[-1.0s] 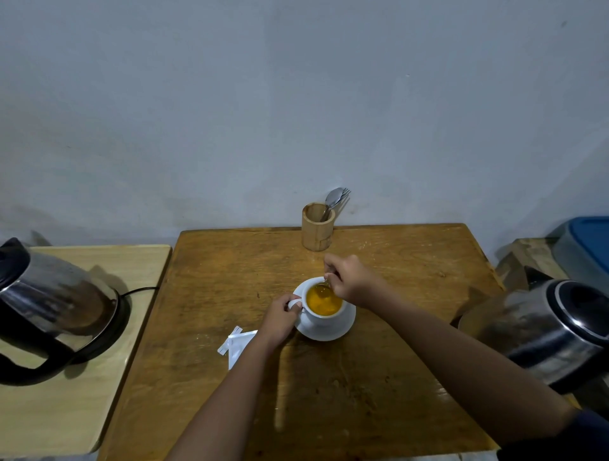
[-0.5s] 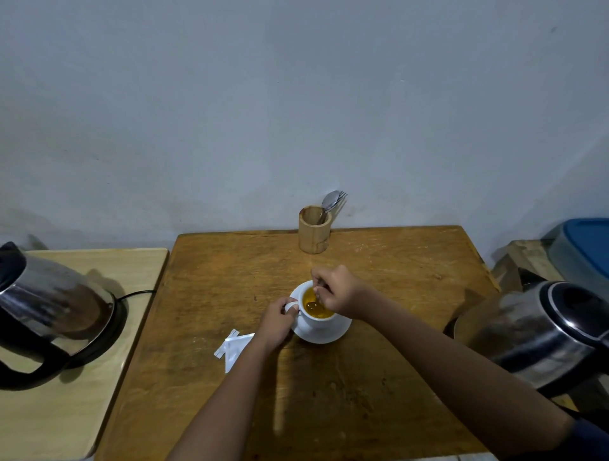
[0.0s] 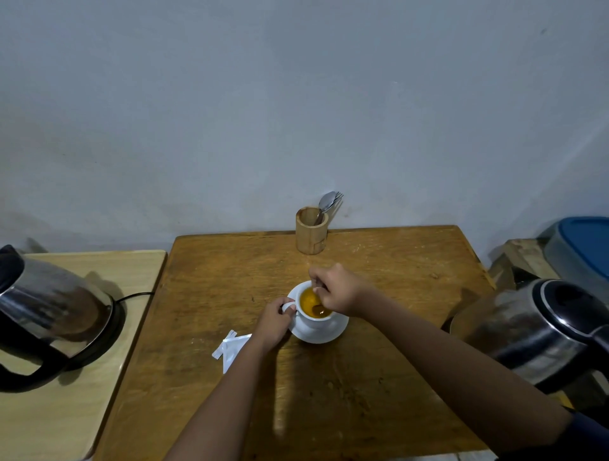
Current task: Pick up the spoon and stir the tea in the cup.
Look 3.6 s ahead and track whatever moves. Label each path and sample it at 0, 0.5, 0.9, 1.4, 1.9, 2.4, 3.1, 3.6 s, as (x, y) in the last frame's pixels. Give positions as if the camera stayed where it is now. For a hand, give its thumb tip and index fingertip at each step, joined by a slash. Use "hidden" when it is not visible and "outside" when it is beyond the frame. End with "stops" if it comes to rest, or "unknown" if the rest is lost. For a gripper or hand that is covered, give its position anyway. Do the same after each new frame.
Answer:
metal spoon: (318, 298) (319, 286) (324, 296) (326, 281) (352, 265) (388, 300) (373, 313) (373, 314)
right hand: (318, 288)/(316, 290) (319, 280)/(319, 282) (322, 288)/(321, 289) (332, 271)/(331, 274) (371, 250)/(370, 253) (407, 310)/(399, 305) (378, 341)/(377, 336) (376, 336)/(376, 336)

